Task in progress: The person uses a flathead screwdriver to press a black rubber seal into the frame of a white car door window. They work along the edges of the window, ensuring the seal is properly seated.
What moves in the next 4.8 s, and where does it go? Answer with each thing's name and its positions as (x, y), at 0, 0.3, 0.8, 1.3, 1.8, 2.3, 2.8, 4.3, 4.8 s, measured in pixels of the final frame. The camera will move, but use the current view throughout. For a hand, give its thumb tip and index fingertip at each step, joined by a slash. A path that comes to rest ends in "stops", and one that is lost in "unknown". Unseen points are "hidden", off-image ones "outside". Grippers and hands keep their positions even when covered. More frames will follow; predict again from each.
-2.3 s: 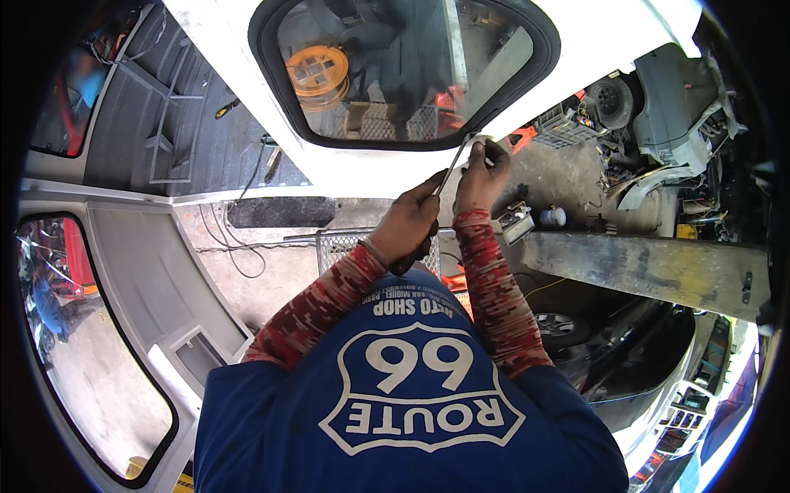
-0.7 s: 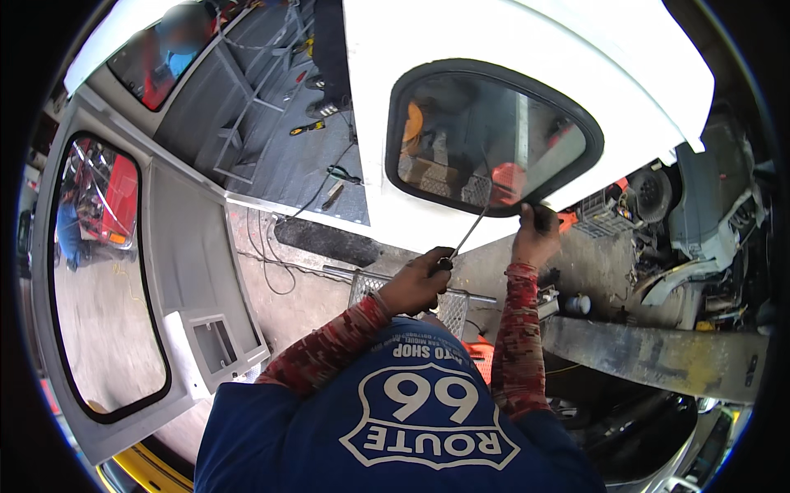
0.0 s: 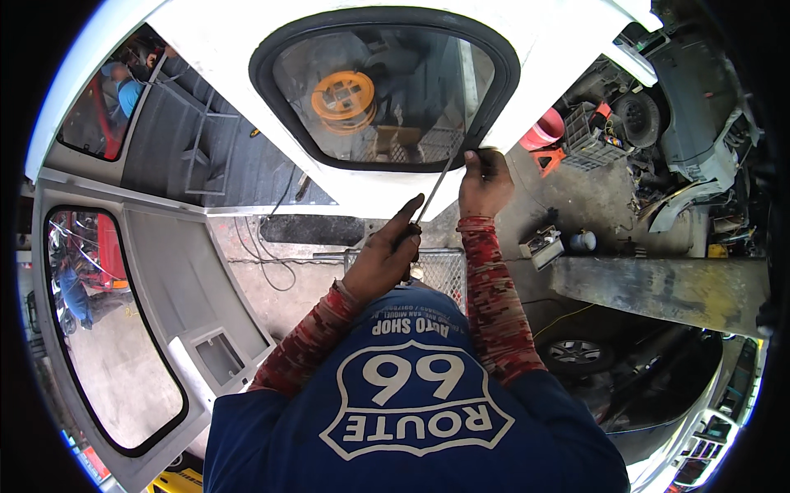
flathead screwdriver with black handle: (423, 208) (436, 202) (449, 213) (444, 207) (406, 188) (403, 163) (402, 184) (403, 199) (433, 223)
left hand: (415, 240)/(420, 202) (428, 243)/(433, 201) (451, 248)/(445, 210) (443, 245)/(438, 210) (398, 206)/(414, 184) (379, 183)/(411, 157) (372, 212)/(399, 178) (383, 218)/(401, 191) (410, 237)/(426, 219)
right hand: (467, 151)/(477, 153) (466, 154)/(474, 159) (458, 154)/(444, 156) (452, 155)/(451, 159) (458, 151)/(516, 147) (459, 152)/(517, 153) (459, 152)/(514, 156) (469, 155)/(519, 156) (465, 153)/(488, 171)

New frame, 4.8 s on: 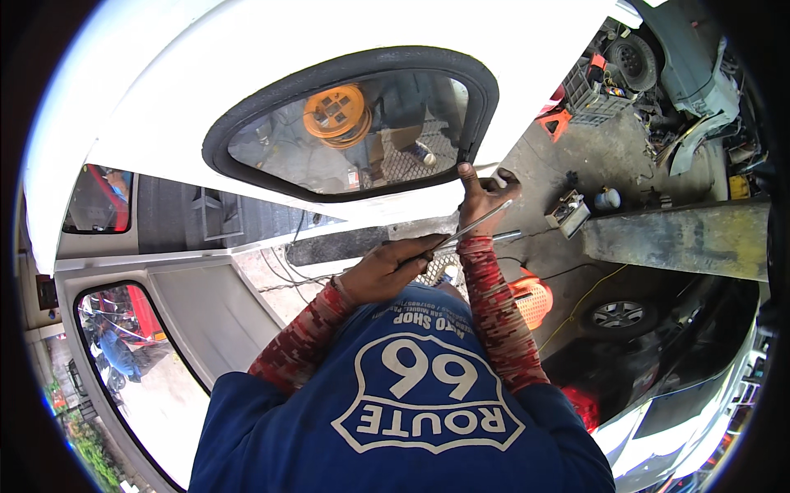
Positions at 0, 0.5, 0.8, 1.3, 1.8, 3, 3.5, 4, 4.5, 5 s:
flathead screwdriver with black handle: (444, 243) (482, 207) (486, 203) (484, 185) (487, 187) (495, 192) (493, 193) (474, 196) (492, 194) (489, 187)
left hand: (424, 263)/(438, 239) (444, 236)/(448, 206) (277, 232)/(277, 239) (422, 77)/(436, 89) (447, 68)/(469, 79) (455, 46)/(454, 65) (483, 95)/(479, 112) (465, 135)/(478, 135) (458, 139)/(469, 142) (455, 136)/(465, 142)
right hand: (463, 160)/(493, 170) (504, 189)/(484, 191) (477, 177)/(487, 177) (464, 165)/(477, 168) (464, 162)/(479, 166) (467, 164)/(482, 166) (472, 165)/(484, 165) (466, 160)/(483, 163) (474, 161)/(482, 165) (478, 163)/(484, 165)

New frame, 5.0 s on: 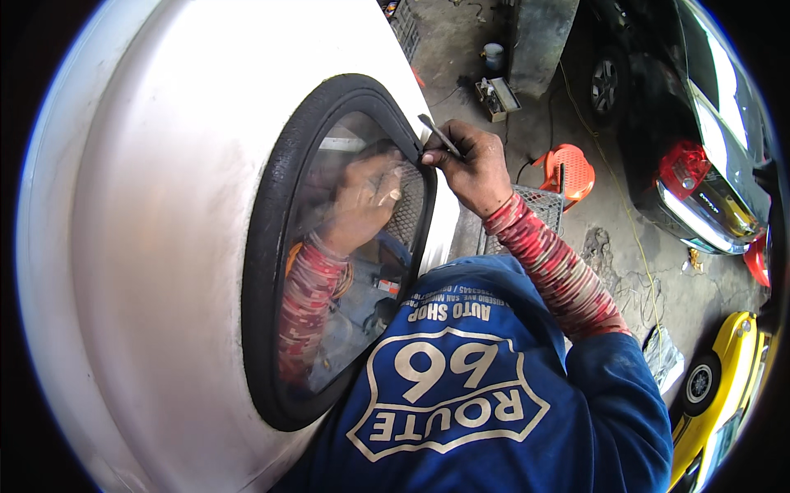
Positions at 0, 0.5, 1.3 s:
flathead screwdriver with black handle: (458, 155) (507, 184) (489, 207)
left hand: (392, 166)/(402, 159) (358, 246)/(358, 219) (458, 316)/(442, 293)
right hand: (429, 156)/(434, 151) (496, 149)/(480, 157) (469, 178)/(470, 218)

